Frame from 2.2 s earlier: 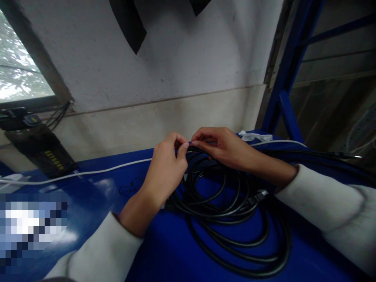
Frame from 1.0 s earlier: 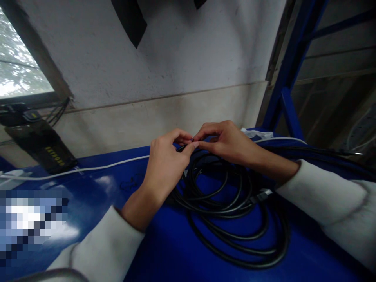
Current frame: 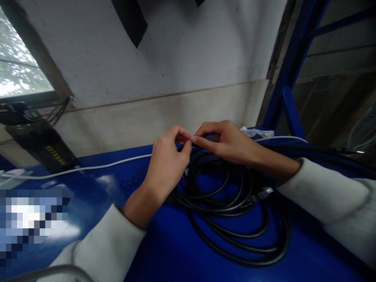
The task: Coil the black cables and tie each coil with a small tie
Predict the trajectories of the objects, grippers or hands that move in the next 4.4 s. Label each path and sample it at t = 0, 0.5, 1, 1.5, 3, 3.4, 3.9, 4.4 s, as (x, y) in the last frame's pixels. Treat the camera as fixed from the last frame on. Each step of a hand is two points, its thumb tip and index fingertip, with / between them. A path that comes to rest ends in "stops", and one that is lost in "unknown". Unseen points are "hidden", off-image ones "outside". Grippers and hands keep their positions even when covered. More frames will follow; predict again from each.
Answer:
right hand: (193, 141)/(191, 144) (193, 139)/(192, 143) (194, 139)/(192, 142) (196, 136)/(195, 138) (195, 145)/(191, 144) stops

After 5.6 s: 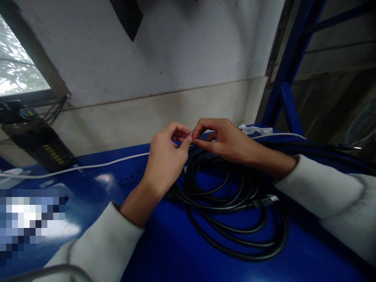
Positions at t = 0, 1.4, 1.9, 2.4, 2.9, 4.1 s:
left hand: (190, 138)/(193, 135) (191, 136)/(193, 140) (192, 139)/(194, 141) (191, 138)/(193, 141) (189, 138)/(191, 141) (189, 140)/(193, 145)

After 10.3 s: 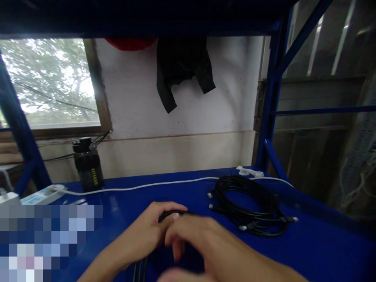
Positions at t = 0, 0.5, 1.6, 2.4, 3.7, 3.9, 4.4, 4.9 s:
coiled black cable: (170, 255) (182, 231) (182, 220) (181, 221) (185, 221) (185, 224) (186, 229) (186, 230)
left hand: (185, 215)/(187, 216) (185, 188)/(185, 190) (171, 195)/(177, 191) (160, 196)/(157, 201) (184, 178)/(185, 182) stops

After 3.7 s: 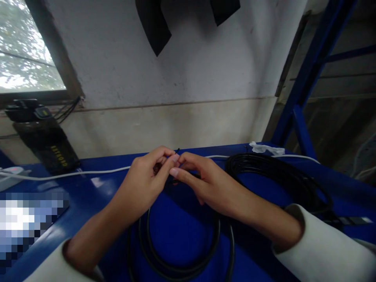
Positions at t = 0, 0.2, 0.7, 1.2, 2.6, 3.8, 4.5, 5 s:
coiled black cable: (181, 225) (181, 230) (183, 237) (183, 238) (182, 236) stops
small black twist tie: (177, 152) (177, 161) (175, 161) (176, 161) (176, 156) (179, 161) (177, 165) (173, 156)
left hand: (180, 158)/(182, 164) (181, 157)/(182, 163) (180, 159)/(182, 163) (181, 161)/(181, 160) (163, 152)/(168, 164) (178, 159)/(180, 165) (177, 161)/(177, 171) unknown
right hand: (170, 169)/(170, 173) (171, 171)/(166, 170) (173, 161)/(174, 173) (175, 160)/(175, 173) (185, 159)/(183, 170) (182, 160)/(181, 171) (183, 159)/(181, 166) (179, 159)/(179, 162)

